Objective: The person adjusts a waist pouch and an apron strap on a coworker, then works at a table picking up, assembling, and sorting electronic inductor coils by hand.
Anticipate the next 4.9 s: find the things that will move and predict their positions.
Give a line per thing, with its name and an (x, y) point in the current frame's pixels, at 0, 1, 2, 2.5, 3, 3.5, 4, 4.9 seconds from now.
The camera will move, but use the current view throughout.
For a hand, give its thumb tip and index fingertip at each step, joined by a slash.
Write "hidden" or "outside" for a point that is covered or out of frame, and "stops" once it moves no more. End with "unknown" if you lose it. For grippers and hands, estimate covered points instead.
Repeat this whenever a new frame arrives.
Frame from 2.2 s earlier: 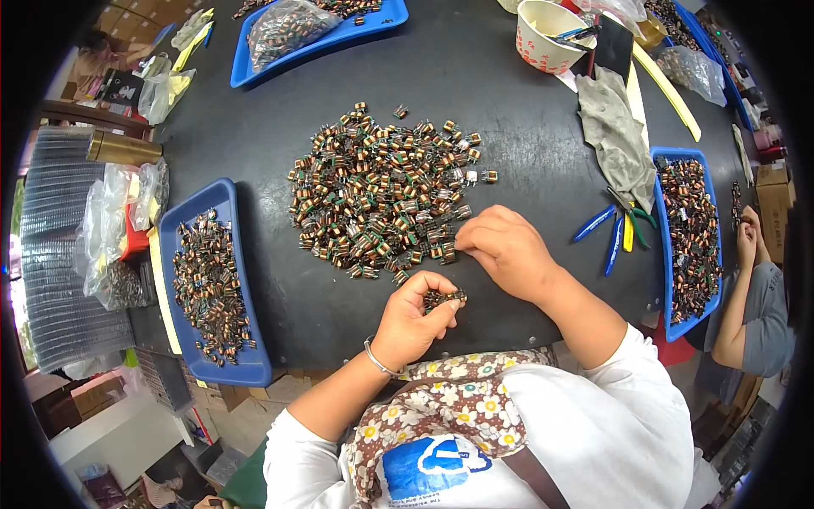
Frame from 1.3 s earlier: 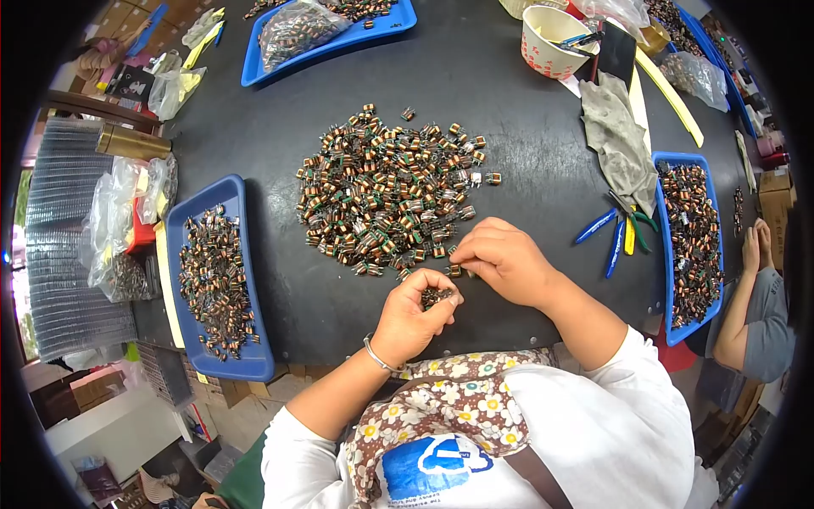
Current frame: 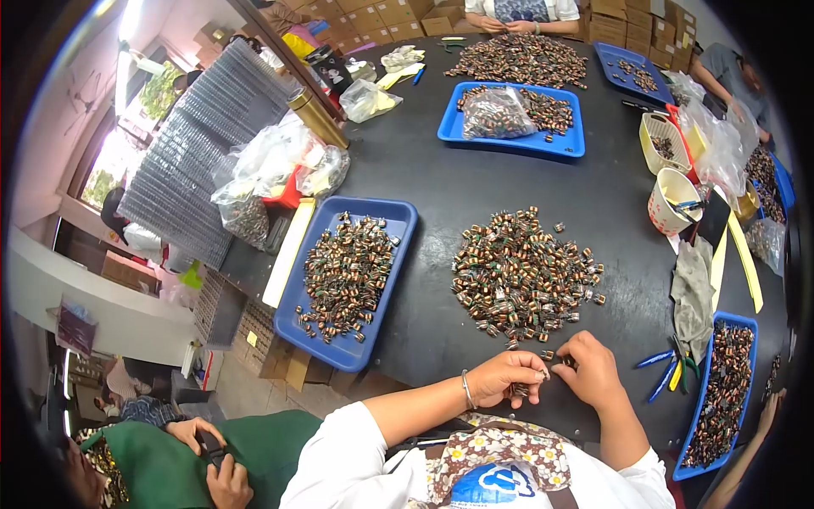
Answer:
bunch of copper inductor coils: (521, 386) (536, 375) (531, 372) (520, 372) (511, 367) (534, 373) (536, 375) (524, 386)
left hand: (540, 373)/(542, 376) (542, 379)/(540, 371) (536, 381)/(535, 373) (522, 380)/(521, 373) (518, 373)/(515, 366) (539, 377)/(536, 371) (541, 381)/(537, 373) (536, 359)/(544, 373)
right hand: (561, 365)/(565, 353) (552, 381)/(551, 374) (548, 379)/(548, 370) (543, 367)/(538, 358) (544, 361)/(541, 353) (552, 377)/(553, 365) (552, 380)/(551, 367) (546, 388)/(547, 376)

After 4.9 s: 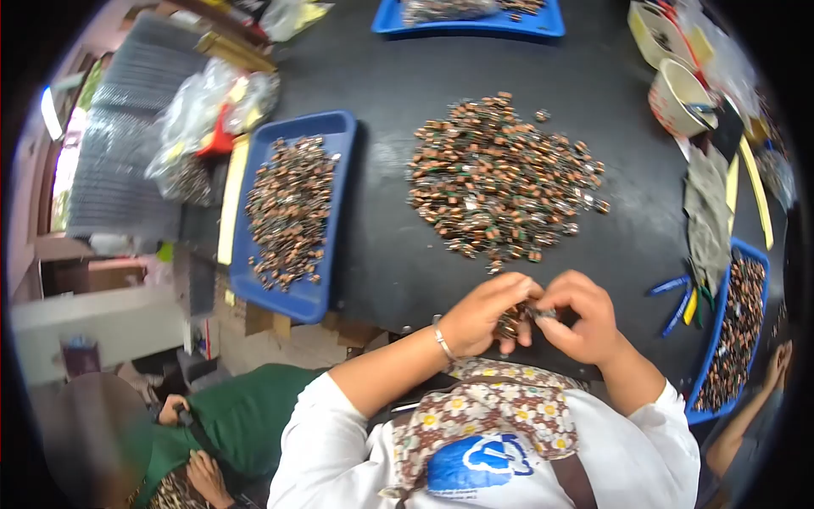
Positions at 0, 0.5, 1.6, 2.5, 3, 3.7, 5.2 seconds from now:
bunch of copper inductor coils: (515, 318) (342, 258) hidden hidden hidden hidden hidden
left hand: (529, 281)/(540, 298) (340, 230)/(349, 216) (322, 191)/(308, 152) (442, 437)/(468, 423) (424, 425)/(439, 410) (339, 399)/(358, 391) (390, 364)/(388, 359)
right hand: (544, 319)/(544, 304) (565, 285)/(560, 281) (566, 288)/(562, 287) (557, 271)/(550, 246) (560, 272)/(554, 265) (427, 414)/(419, 403) (439, 380)/(434, 378)

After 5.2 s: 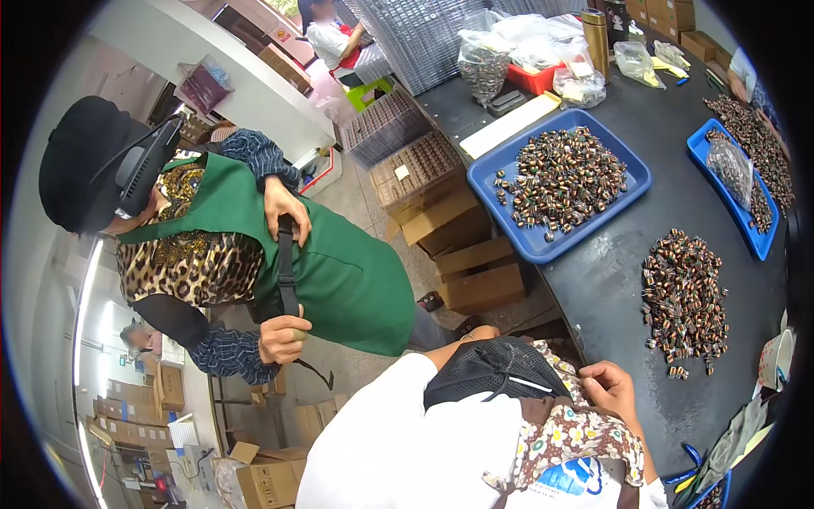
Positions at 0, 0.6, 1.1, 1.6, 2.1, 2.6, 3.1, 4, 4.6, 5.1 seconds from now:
right hand: (587, 379)/(584, 376) (587, 379)/(586, 376) (588, 381)/(587, 377) (588, 379)/(587, 376) (589, 379)/(586, 375) (590, 378)/(589, 375) (597, 382)/(594, 375) (606, 374)/(602, 367) stops

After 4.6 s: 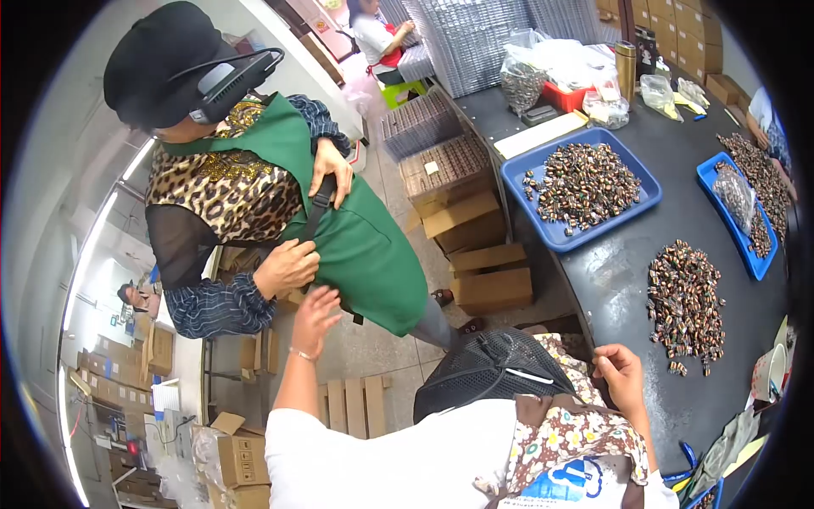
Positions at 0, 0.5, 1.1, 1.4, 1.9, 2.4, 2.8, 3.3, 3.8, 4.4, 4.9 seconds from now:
left hand: (318, 302)/(319, 291) (311, 289)/(327, 289) (319, 293)/(315, 283) (332, 300)/(340, 299) (380, 275)/(391, 267) (418, 257)/(438, 253) (495, 335)/(508, 308) (567, 383)/(582, 376) (498, 360)/(515, 357) (554, 352)/(550, 352) (548, 353)/(548, 354)
right hand: (601, 358)/(599, 353) (601, 359)/(599, 354) (601, 359)/(598, 355) (598, 359)/(596, 353) (598, 360)/(596, 355) (598, 363)/(595, 357) (587, 394)/(588, 390) (613, 442)/(612, 437) (579, 355)/(582, 364) (609, 447)/(615, 423) (613, 416)/(619, 408)

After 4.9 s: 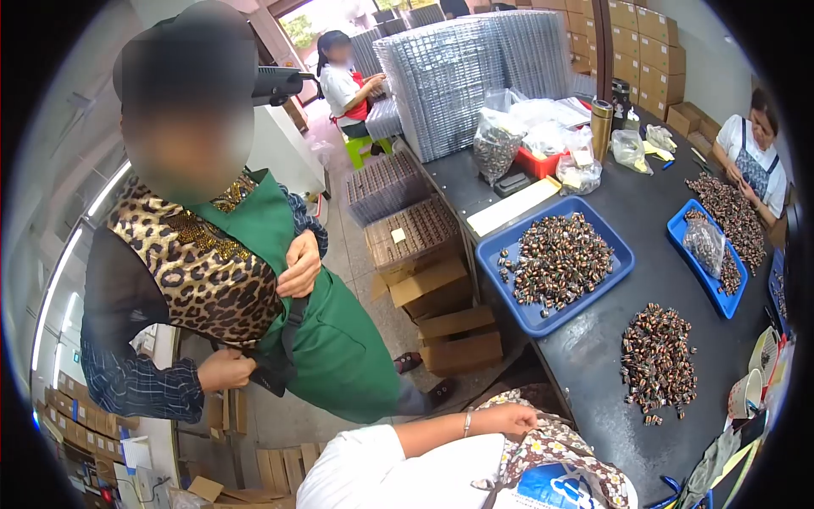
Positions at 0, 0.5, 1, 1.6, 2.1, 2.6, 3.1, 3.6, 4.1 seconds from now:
left hand: (534, 435)/(533, 435) (520, 428)/(509, 431) (563, 426)/(555, 423) (354, 361)/(357, 356) (307, 341)/(314, 341) (419, 332)/(424, 333) (614, 387)/(616, 384) (637, 389)/(645, 383) (638, 410)/(638, 412)
right hand: (595, 471)/(600, 462) (593, 440)/(593, 444) (586, 453)/(589, 455) (561, 429)/(566, 430) (578, 429)/(581, 433) (587, 436)/(589, 438) (658, 442)/(660, 442) (668, 431)/(675, 421) (655, 442)/(659, 435)

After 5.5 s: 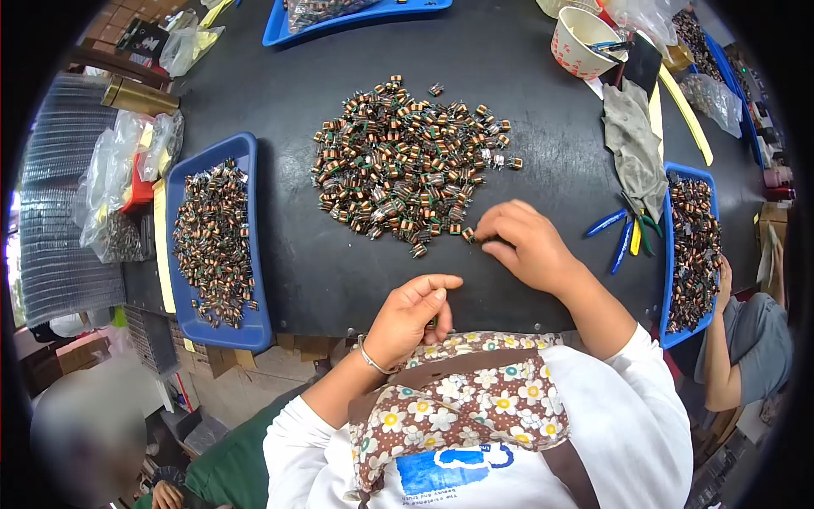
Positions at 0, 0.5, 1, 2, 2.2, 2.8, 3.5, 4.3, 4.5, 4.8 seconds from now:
copper inductor coil: hidden (450, 290) (449, 287) (446, 294) (435, 312) (442, 309) stops
copper inductor coil: (469, 235) (469, 238) (460, 288) hidden hidden hidden (460, 303) stops
copper inductor coil: hidden hidden hidden hidden hidden hidden (497, 235) (488, 240) (483, 246) (470, 303)
left hand: (446, 291)/(457, 292) (449, 295)/(451, 287) (450, 291)/(448, 283) (445, 303)/(446, 289) (432, 321)/(436, 306) (446, 307)/(456, 289) (457, 309)/(461, 297) (460, 309)/(460, 298) (458, 308)/(454, 298) (456, 307)/(453, 299)
right hand: (492, 247)/(485, 230) (475, 249)/(480, 229) (470, 293)/(462, 281) (504, 156)/(501, 147) (499, 175)/(497, 171) (467, 283)/(462, 274) (514, 246)/(507, 229) (493, 249)/(488, 231) (490, 253)/(480, 238) (483, 304)/(472, 291)

